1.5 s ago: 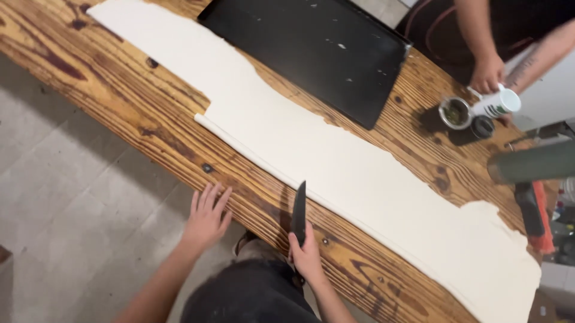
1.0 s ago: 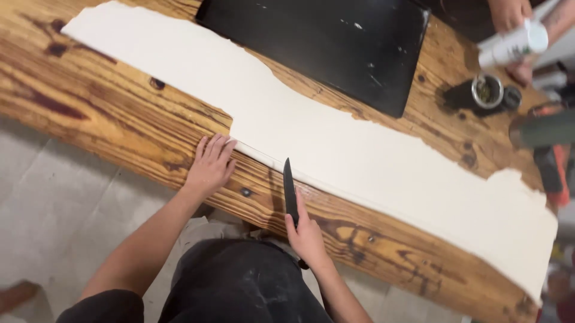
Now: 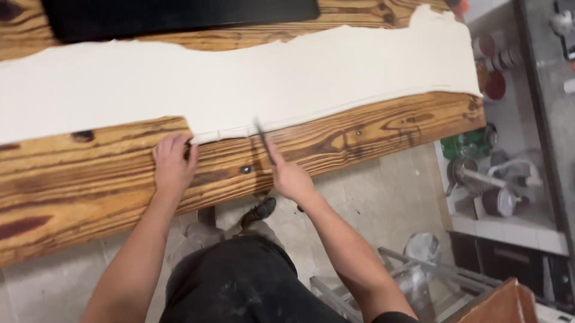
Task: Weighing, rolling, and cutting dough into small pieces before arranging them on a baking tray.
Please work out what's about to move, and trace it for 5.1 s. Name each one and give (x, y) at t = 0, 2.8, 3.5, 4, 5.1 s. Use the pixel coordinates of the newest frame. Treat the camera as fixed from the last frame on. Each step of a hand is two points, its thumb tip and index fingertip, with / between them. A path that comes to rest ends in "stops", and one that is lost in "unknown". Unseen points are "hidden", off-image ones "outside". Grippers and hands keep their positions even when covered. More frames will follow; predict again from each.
black kitchen knife: (272, 157) (486, 102) (485, 147) (487, 136) (482, 94)
left hand: (196, 149)/(193, 140) (375, 157)/(364, 148) (455, 134)/(454, 122) (452, 132)/(456, 118) (478, 104)/(483, 88)
right hand: (272, 173)/(264, 143) (493, 116)/(494, 92) (489, 148)/(489, 133) (490, 137)/(495, 124) (486, 99)/(486, 89)

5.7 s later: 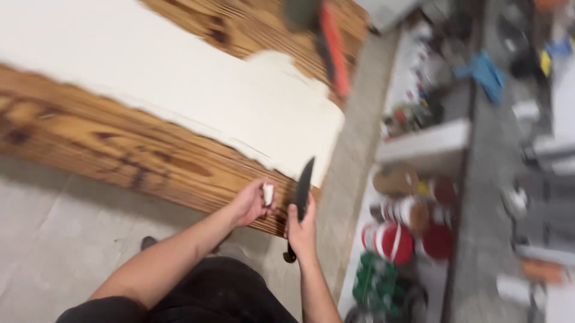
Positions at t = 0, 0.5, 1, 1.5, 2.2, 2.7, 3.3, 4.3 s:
black kitchen knife: (300, 205) (206, 177) (186, 166) stops
small dough scrap: (268, 194) (57, 276) outside outside hidden hidden hidden outside
left hand: (268, 181)/(277, 187) (43, 264)/(57, 254) outside outside outside outside outside outside
right hand: (291, 204)/(306, 194) (213, 189)/(205, 168) (101, 165)/(102, 147) outside outside outside outside outside

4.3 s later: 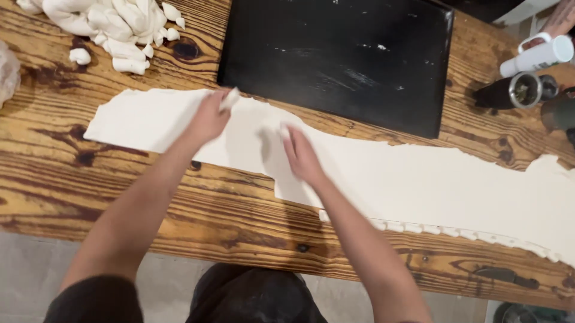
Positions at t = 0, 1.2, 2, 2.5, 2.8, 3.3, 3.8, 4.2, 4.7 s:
small dough roll: (230, 99) (234, 76) stops
small dough roll: (286, 134) (271, 86) stops
small dough roll: (325, 216) (313, 219) (301, 213) (280, 251) (289, 119) (294, 94) stops
small dough roll: hidden (345, 241) (345, 234) (345, 253) (345, 144) (318, 100) stops
small dough roll: (375, 223) (375, 223) (375, 223) (375, 223) hidden hidden hidden (384, 222) (328, 255)
small dough roll: (394, 227) (394, 227) (394, 227) (394, 227) hidden hidden hidden (405, 227) (403, 269)
left hand: (229, 109)/(231, 92) (321, 242)/(335, 221) (324, 237)/(321, 207) (280, 256)/(287, 245) (290, 127)/(292, 110) (283, 92)/(295, 92) (321, 183)/(327, 167) (396, 239)/(399, 215) (351, 267)/(354, 248)
right hand: (286, 137)/(285, 125) (334, 247)/(341, 231) (326, 247)/(334, 221) (341, 258)/(340, 247) (345, 149)/(348, 135) (318, 101)/(316, 94) (334, 219)/(329, 211) (389, 239)/(397, 219) (394, 277)/(398, 258)

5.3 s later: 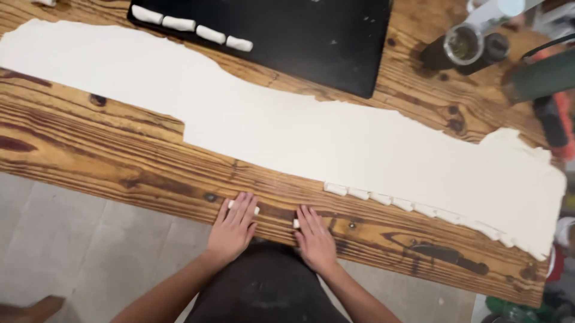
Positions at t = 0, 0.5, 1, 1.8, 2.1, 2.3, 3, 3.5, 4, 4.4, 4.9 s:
small dough roll: (243, 207) (259, 65) (263, 60) (268, 56) stops
small dough roll: (304, 223) (304, 94) (287, 76) (292, 71) stops
small dough roll: (335, 189) (335, 189) (335, 189) (335, 189) (330, 187) (289, 209) (286, 212) (319, 79) (314, 83) (319, 79) (319, 79)
small dough roll: (358, 194) (358, 194) (358, 194) (358, 194) (357, 197) (351, 235) (347, 235) (354, 94) (338, 82) stops
small dough roll: (381, 199) (381, 199) (381, 199) (381, 199) (381, 199) (381, 199) (381, 199) (381, 199) (381, 199) (381, 199) (389, 187)
left hand: (258, 224)/(257, 199) (260, 71)/(260, 67) (257, 64)/(263, 58) (345, 212)/(356, 189) (326, 194)/(335, 184) (283, 216)/(299, 204) (295, 223)/(300, 211) (318, 85)/(326, 71) (313, 82)/(314, 77) (279, 147)/(288, 133) (267, 197)/(269, 186)
right hand: (295, 232)/(299, 210) (305, 93)/(304, 76) (284, 63)/(282, 56) (347, 205)/(360, 190) (350, 199)/(347, 193) (350, 244)/(348, 225) (342, 239)/(341, 231) (354, 100)/(357, 91) (337, 85)/(338, 82) (338, 190)/(341, 176) (382, 193)/(386, 181)

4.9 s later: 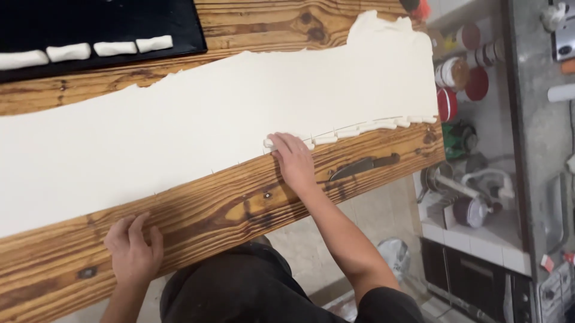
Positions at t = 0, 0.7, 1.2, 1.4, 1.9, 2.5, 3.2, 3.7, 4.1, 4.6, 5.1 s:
small dough roll: (275, 143) (253, 164) (255, 131) (198, 51) (185, 37) (194, 41) stops
small dough roll: (305, 144) (305, 144) (305, 144) (305, 144) (305, 144) (305, 144) (217, 206) (135, 259) (87, 228) (89, 287) outside
small dough roll: (325, 139) (325, 139) (325, 139) (325, 139) (325, 139) (325, 139) (325, 139) (301, 159) (272, 163) (280, 192) outside
left hand: (151, 225)/(145, 214) (149, 229)/(139, 217) (122, 220)/(110, 212) (119, 220)/(108, 211) (116, 219)/(106, 212) (124, 220)/(120, 215) (225, 209)/(216, 194) (148, 253)/(143, 239) (131, 202)/(97, 175) (100, 281)/(119, 263) outside
right hand: (274, 151)/(271, 137) (236, 177)/(240, 150) (256, 132)/(255, 127) (199, 57)/(202, 46) (186, 44)/(182, 33) (307, 163)/(308, 140) (254, 188)/(251, 168) (302, 162)/(298, 159) (259, 171)/(259, 146) (282, 189)/(284, 181) outside

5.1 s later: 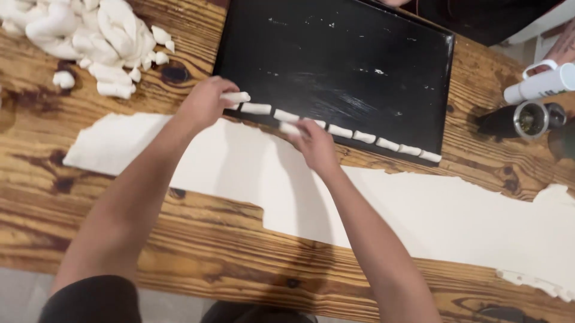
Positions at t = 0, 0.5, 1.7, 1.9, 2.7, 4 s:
small dough roll: (234, 97) (234, 88) hidden hidden (229, 81) (229, 81)
small dough roll: (290, 129) (256, 92) hidden hidden (261, 87) (261, 87)
small dough roll: (510, 276) (510, 276) (510, 270) (455, 275) (396, 250) (241, 63)
small dough roll: (532, 282) hidden (529, 282) (482, 280) (434, 261) (268, 70)
left hand: (232, 103)/(237, 91) (234, 89)/(233, 85) (414, 302)/(423, 288) (410, 297)/(414, 277) (423, 263)/(422, 233) (232, 64)/(241, 59)
right hand: (289, 134)/(295, 122) (259, 94)/(259, 89) (525, 275)/(512, 273) (472, 281)/(466, 287) (428, 267)/(434, 244) (267, 70)/(263, 63)

